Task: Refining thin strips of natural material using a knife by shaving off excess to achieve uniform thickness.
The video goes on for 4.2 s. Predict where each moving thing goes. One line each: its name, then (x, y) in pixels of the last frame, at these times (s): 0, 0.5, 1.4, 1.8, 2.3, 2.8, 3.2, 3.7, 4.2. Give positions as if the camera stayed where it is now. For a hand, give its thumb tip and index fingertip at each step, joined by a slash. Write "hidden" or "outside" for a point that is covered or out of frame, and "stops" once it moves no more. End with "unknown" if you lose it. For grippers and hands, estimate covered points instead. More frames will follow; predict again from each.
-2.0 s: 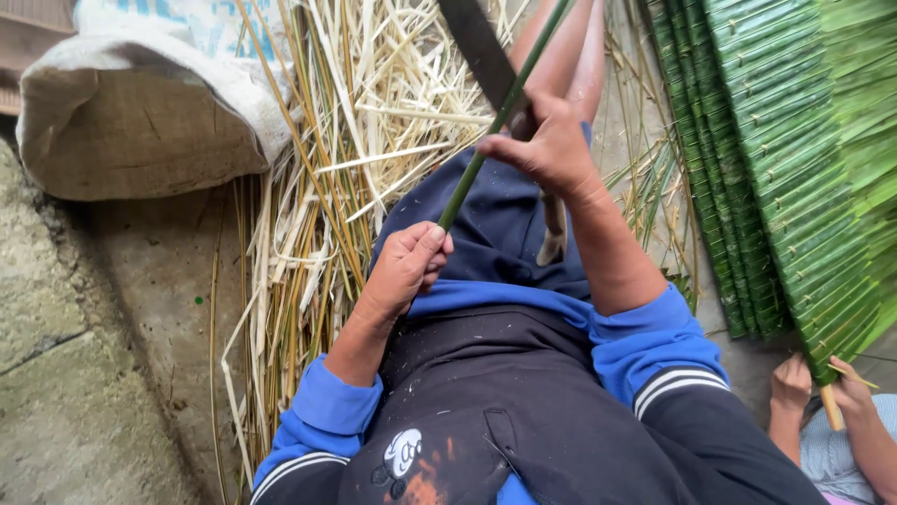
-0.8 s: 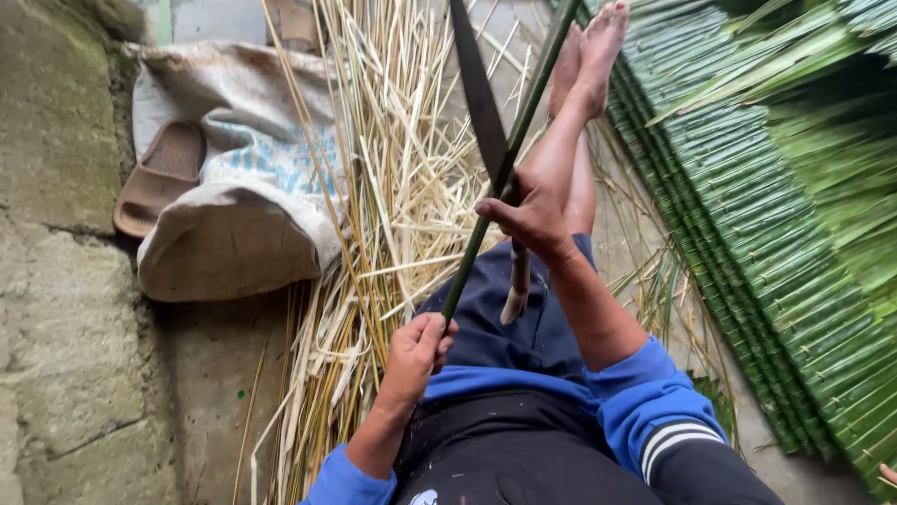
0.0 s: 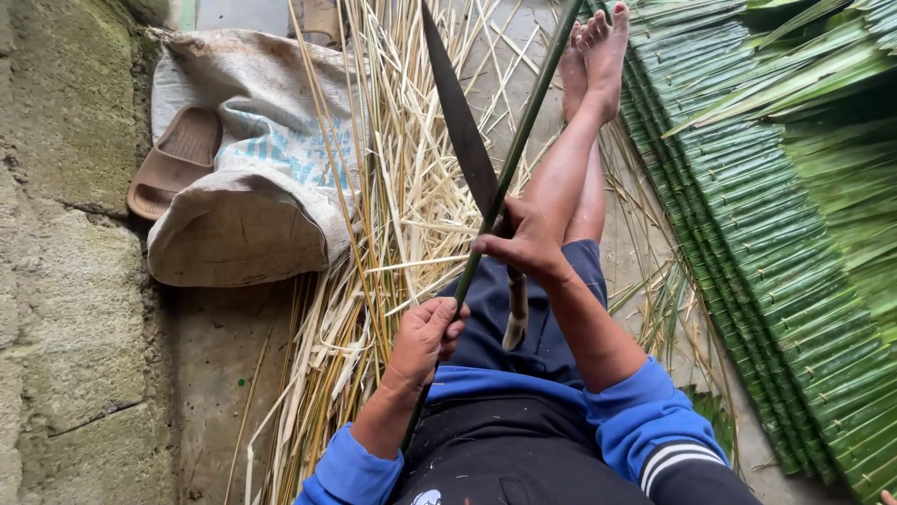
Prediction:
large knife with wooden handle: (484, 185) (465, 185) (450, 176) (460, 177) (460, 176) (498, 166) (500, 165) (459, 181) (472, 187)
green bamboo strip: (491, 217) (475, 214) (452, 209) (449, 209) (446, 222) (466, 217) (466, 218) (451, 220) (454, 214)
left hand: (450, 297)/(464, 312) (442, 301)/(458, 306) (420, 319)/(434, 338) (420, 307)/(434, 326) (414, 312)/(426, 307) (418, 349)/(428, 367) (423, 345)/(431, 365) (418, 327)/(431, 347) (424, 310)/(434, 329)
right hand: (465, 245)/(486, 232) (460, 229)/(476, 234) (448, 226)/(466, 223) (447, 217)/(470, 215) (448, 197)/(469, 205) (485, 159)/(496, 166) (480, 164)/(493, 161) (453, 201)/(465, 206) (452, 206)/(468, 203)

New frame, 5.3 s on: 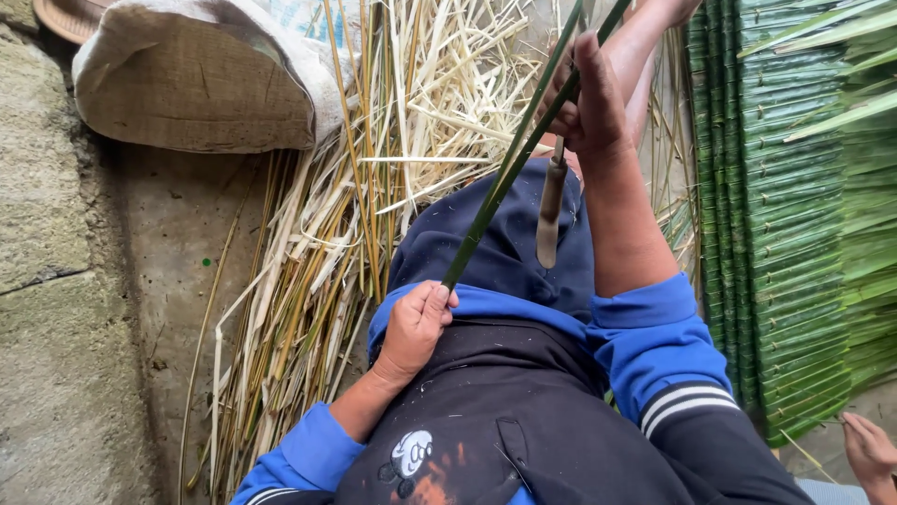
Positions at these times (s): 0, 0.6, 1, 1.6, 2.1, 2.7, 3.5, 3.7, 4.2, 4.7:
large knife with wooden handle: (569, 98) (546, 109) (497, 107) (491, 104) (503, 136) (492, 149) (474, 188) (469, 195) (457, 199) (473, 202)
green bamboo strip: (519, 151) (503, 143) (500, 125) (482, 125) (488, 128) (477, 131) (449, 116) (441, 117) (430, 103) (420, 84)
pale thin bamboo strip: hidden hidden hidden hidden hidden (475, 132) (442, 123) (439, 118) (427, 104) (417, 84)
left hand: (444, 293)/(453, 308) (452, 261)/(460, 285) (457, 221)/(469, 241) (445, 230)/(457, 251) (458, 236)/(433, 195) (443, 229)/(439, 224) (415, 208)/(416, 210) (407, 208)/(406, 209) (395, 179)/(398, 183) (399, 137)/(395, 138)
right hand: (591, 42)/(578, 94) (561, 78)/(536, 105) (481, 134)/(495, 134) (471, 118)/(481, 119) (503, 157)/(500, 135) (489, 163)/(488, 146) (473, 192)/(465, 178) (465, 204)/(460, 193) (458, 213)/(463, 209) (473, 212)/(471, 212)

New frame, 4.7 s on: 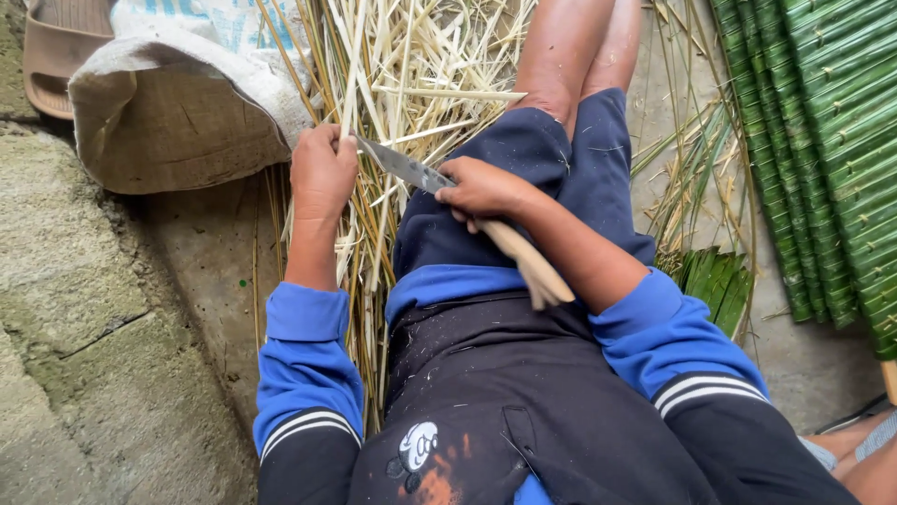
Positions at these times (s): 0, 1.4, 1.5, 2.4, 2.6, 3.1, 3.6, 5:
large knife with wooden handle: (443, 188) (437, 278) (437, 266) (509, 106) (496, 101) (480, 99) (543, 92) (484, 139)
green bamboo strip: (352, 77) hidden hidden (369, 104) stops
pale thin bamboo strip: (352, 77) (332, 17) (349, 24) (493, 150) (479, 152) (471, 155) (456, 157) (480, 171)
left hand: (349, 139)/(348, 139) (334, 47)/(334, 67) (346, 64)/(352, 66) (509, 252)/(502, 231) (453, 157)/(467, 150) (464, 86)/(491, 93) (444, 62)/(466, 69) (451, 69)/(456, 86)
right hand: (444, 199)/(444, 199) (429, 283)/(428, 281) (442, 272)/(437, 277) (482, 123)/(502, 103) (480, 111)/(485, 100) (479, 108)/(479, 111) (536, 114)/(543, 115) (475, 182)/(482, 157)

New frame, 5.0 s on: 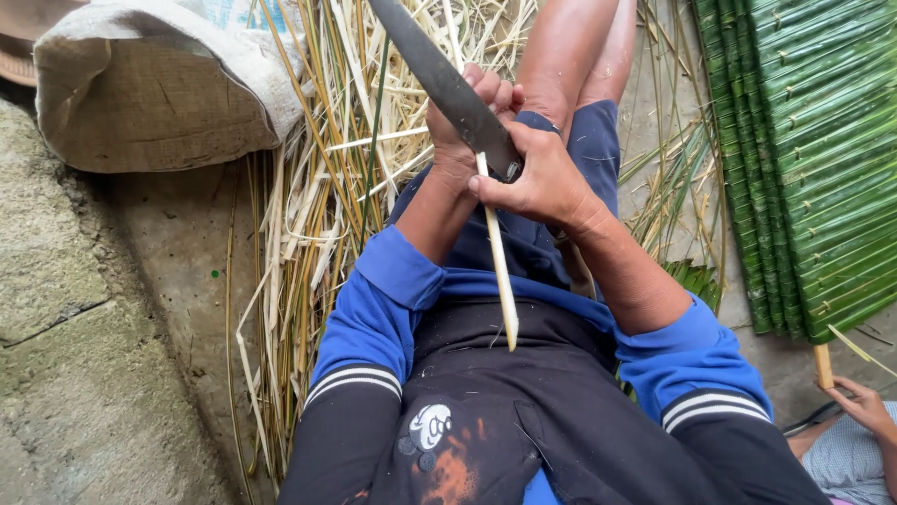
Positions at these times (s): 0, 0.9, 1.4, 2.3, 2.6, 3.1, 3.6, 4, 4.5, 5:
large knife with wooden handle: (491, 143) (481, 103) (449, 104) (452, 115) (449, 91) (444, 107) (422, 124) (399, 138) (416, 165) (374, 225)
pale thin bamboo strip: (484, 175) (464, 143) (449, 121) (453, 108) (452, 100) (445, 92) (437, 70) (421, 84) (430, 90) (396, 215)
left hand: (459, 72)/(464, 89) (426, 190)/(452, 179) (423, 233)/(443, 194) (431, 224)/(447, 184) (429, 212)/(443, 174) (420, 191)/(429, 152) (412, 179)/(423, 142) (399, 215)/(423, 207) (405, 213)/(430, 208) (373, 193)/(388, 193)
right hand: (479, 185)/(487, 161) (467, 102)/(477, 125) (460, 99)/(470, 137) (429, 150)/(455, 143) (454, 97)/(469, 128) (421, 130)/(458, 121) (414, 155)/(446, 147) (406, 155)/(440, 159) (420, 164)/(450, 203) (399, 250)/(428, 241)

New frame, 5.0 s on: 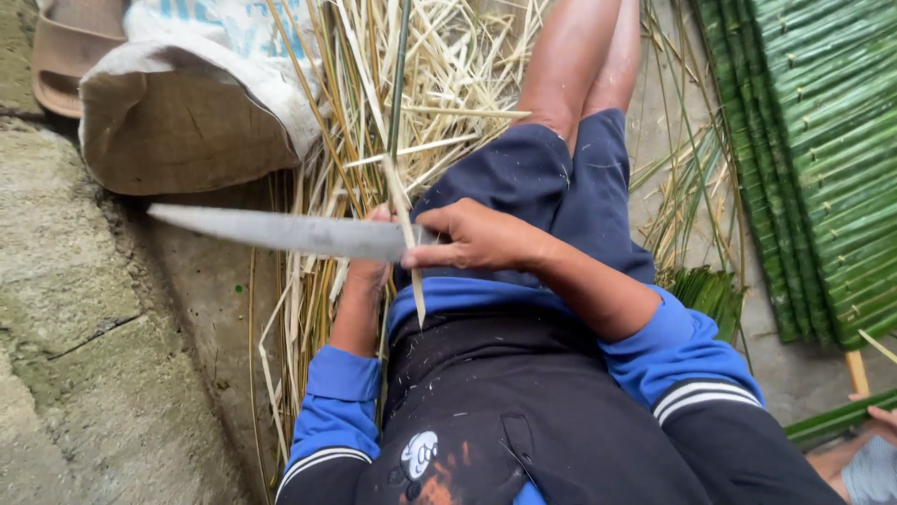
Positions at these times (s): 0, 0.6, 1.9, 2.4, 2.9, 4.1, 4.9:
large knife with wooden handle: (385, 241) (487, 107) (462, 115) (458, 112) (447, 116) (506, 102) (517, 110)
pale thin bamboo strip: (406, 231) (395, 166) (406, 257) (407, 261) (408, 265) (457, 125) (482, 126)
left hand: (386, 211)/(399, 210) (378, 264)/(389, 260) outside unknown
right hand: (410, 266)/(437, 257) (459, 132)/(480, 121) (444, 81)/(440, 88) (430, 105)/(435, 118) (425, 115)/(440, 116) (502, 115)/(507, 121) (472, 126)/(501, 115)

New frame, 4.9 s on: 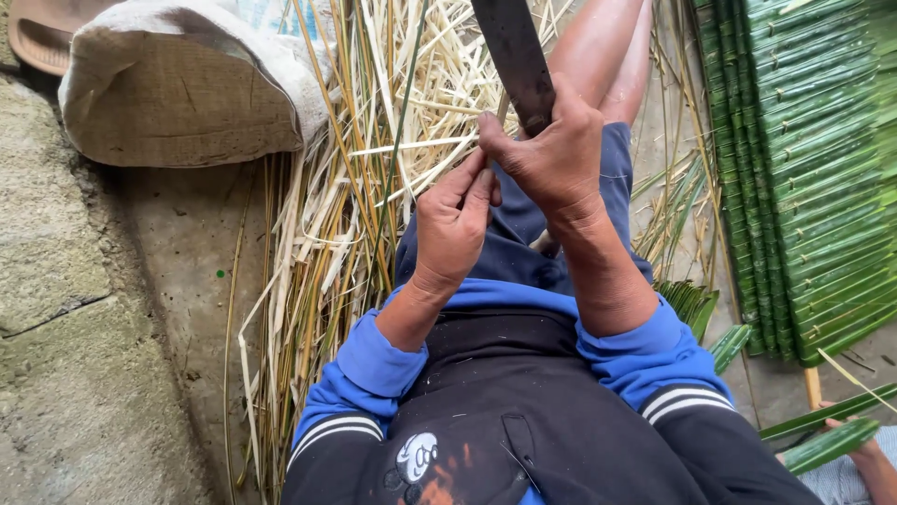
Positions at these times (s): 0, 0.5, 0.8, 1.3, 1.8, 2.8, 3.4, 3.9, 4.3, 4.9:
large knife with wooden handle: (535, 105) (543, 105) (542, 107) (541, 108) (535, 114) (507, 123) (543, 128) (526, 122) (542, 132) (503, 126)
pale thin bamboo strip: (499, 119) (507, 132) (508, 132) (503, 138) (504, 134) (523, 101) (529, 119) (521, 114) (535, 112) (516, 105)
left hand: (490, 179)/(496, 147) (501, 184)/(504, 147) (499, 183)/(506, 147) (495, 177)/(502, 146) (491, 176)/(502, 148) (496, 168)/(504, 135) (489, 199)/(504, 185) (486, 198)/(499, 183) (494, 184)/(504, 175) (484, 182)/(493, 170)
right hand: (489, 118)/(519, 110) (505, 113)/(524, 103) (505, 110)/(525, 111) (514, 118)/(516, 98) (510, 118)/(520, 127) (509, 128)/(505, 158) (491, 154)/(530, 106) (503, 127)/(512, 141) (495, 162)/(526, 121) (496, 141)/(504, 162)

